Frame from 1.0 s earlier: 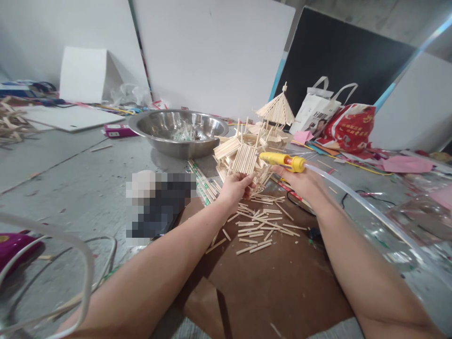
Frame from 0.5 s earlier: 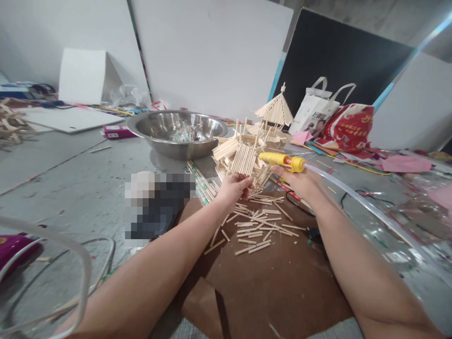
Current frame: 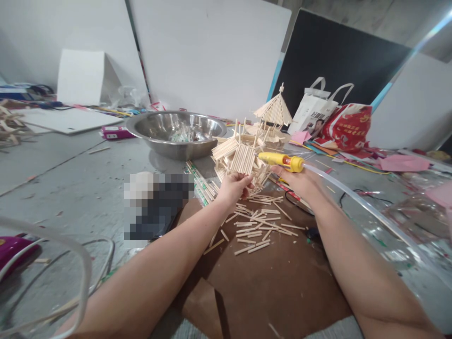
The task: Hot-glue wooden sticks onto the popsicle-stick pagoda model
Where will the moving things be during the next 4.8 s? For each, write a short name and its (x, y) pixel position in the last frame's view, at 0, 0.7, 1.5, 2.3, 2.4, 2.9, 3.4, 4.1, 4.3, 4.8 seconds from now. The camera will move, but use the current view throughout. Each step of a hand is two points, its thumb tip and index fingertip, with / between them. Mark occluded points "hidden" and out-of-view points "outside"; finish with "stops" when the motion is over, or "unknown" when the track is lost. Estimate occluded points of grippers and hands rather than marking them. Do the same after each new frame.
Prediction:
yellow hot glue gun: (282, 162) (284, 161) (284, 162) (298, 156) (301, 155) (312, 151) (311, 151) (305, 153) (298, 156) (298, 158)
left hand: (255, 175)/(249, 181) (255, 175)/(250, 181) (255, 175)/(250, 181) (245, 203)/(247, 206) (241, 205)/(244, 207) (238, 215)/(240, 220) (254, 213)/(251, 213) (265, 220)/(260, 223) (265, 220)/(264, 223) (263, 202)/(261, 203)

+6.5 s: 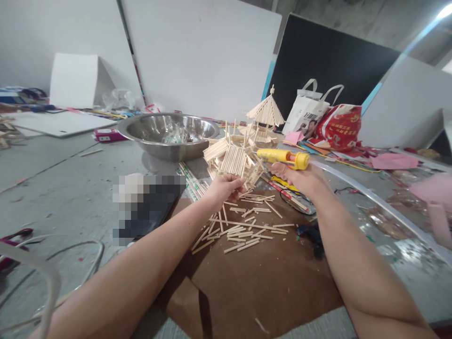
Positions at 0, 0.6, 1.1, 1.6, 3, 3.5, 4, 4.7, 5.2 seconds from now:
yellow hot glue gun: (284, 158) (284, 158) (287, 155) (285, 157) (293, 155) (283, 157) (284, 155) (283, 157) (288, 155)
short wooden stick: hidden hidden hidden hidden (259, 194) (263, 186) (262, 182) (259, 184) (241, 168)
left hand: (247, 180)/(242, 185) (245, 180)/(241, 185) (245, 206)/(241, 209) (244, 209)/(254, 206) (253, 200)/(252, 206) (263, 190)/(259, 196) (262, 187)/(257, 194) (259, 189)/(255, 195) (244, 178)/(242, 184)
right hand: (274, 164)/(278, 172) (273, 164)/(277, 171) (277, 163)/(279, 167) (276, 164)/(278, 170) (286, 161)/(286, 167) (268, 173)/(268, 165) (268, 170)/(270, 161) (265, 171)/(267, 164) (271, 168)/(274, 161)

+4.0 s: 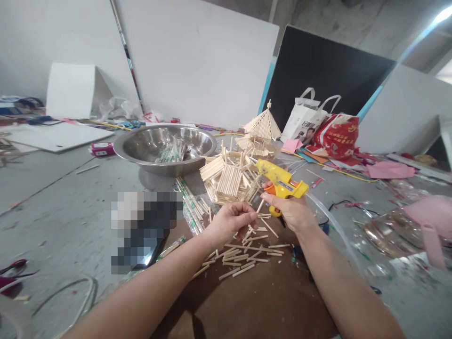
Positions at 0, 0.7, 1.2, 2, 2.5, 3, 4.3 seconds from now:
yellow hot glue gun: (281, 181) (280, 181) (284, 179) (279, 182) (280, 182) (270, 188) (267, 189)
short wooden stick: (259, 208) (256, 208) (239, 189) stops
left hand: (258, 215)/(253, 220) (256, 215)/(252, 219) (241, 200)/(239, 205) stops
right hand: (264, 196)/(267, 186) (262, 195)/(264, 187) (268, 193)/(271, 184) (266, 194)/(266, 188) (266, 194)/(266, 188) (262, 197)/(267, 197) (260, 197)/(270, 197)

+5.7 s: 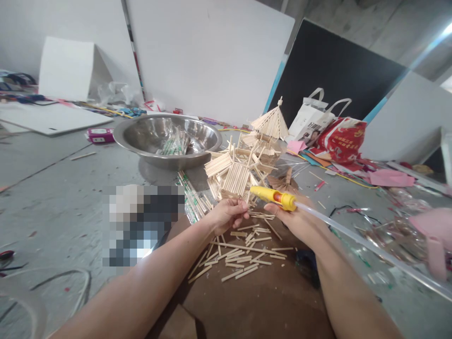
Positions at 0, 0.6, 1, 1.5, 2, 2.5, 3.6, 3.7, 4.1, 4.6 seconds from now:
yellow hot glue gun: (274, 197) (273, 196) (275, 196) (281, 190) (279, 190) (276, 191) (275, 188) (275, 187) (276, 185) (278, 184)
short wooden stick: (249, 193) (249, 193) (249, 193) (247, 185) stops
left hand: (251, 205)/(246, 210) (250, 206)/(246, 211) (250, 205)/(246, 209) (249, 198)/(246, 204) (249, 198)/(244, 204) (248, 197)/(244, 203) stops
right hand: (268, 205)/(273, 201) (265, 204)/(276, 207) (266, 204)/(275, 204) (274, 199)/(279, 200) (271, 198)/(278, 201) (270, 200)/(276, 198) (268, 195)/(276, 198) (268, 194)/(275, 197) (269, 192)/(274, 196) (271, 190)/(274, 193)

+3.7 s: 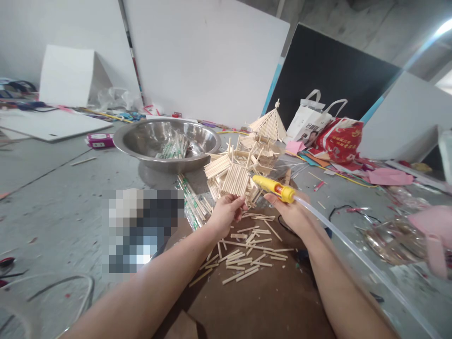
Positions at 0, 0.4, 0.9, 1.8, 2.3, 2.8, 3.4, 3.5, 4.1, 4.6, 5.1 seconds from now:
yellow hot glue gun: (274, 188) (275, 187) (277, 186) (283, 174) (282, 173) (280, 172) (280, 172) (281, 172) (283, 174) (281, 178) (271, 186)
right hand: (267, 196)/(275, 198) (268, 193)/(273, 197) (270, 192)/(273, 195) (277, 184)/(280, 192) unknown

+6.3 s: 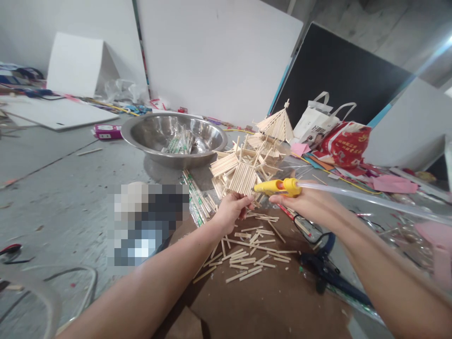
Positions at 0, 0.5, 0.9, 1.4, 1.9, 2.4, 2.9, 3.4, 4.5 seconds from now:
yellow hot glue gun: (279, 188) (278, 189) (277, 189) (287, 184) (291, 192) (274, 204) (271, 202) (283, 193) (280, 183)
left hand: (254, 196)/(251, 204) (254, 196)/(250, 204) (254, 196)/(251, 205) (254, 198)/(251, 204) (323, 258)/(326, 256) (320, 251)/(339, 274) (310, 243)/(327, 267) (326, 265)/(322, 286) (253, 199)/(256, 201)
right hand: (272, 197)/(272, 195) (273, 199)/(277, 200) (272, 199)/(272, 197) (279, 194)/(278, 189) (282, 198)/(287, 195) (269, 210)/(269, 198) (269, 209)/(270, 197) (274, 203)/(277, 199) (275, 194)/(272, 190)

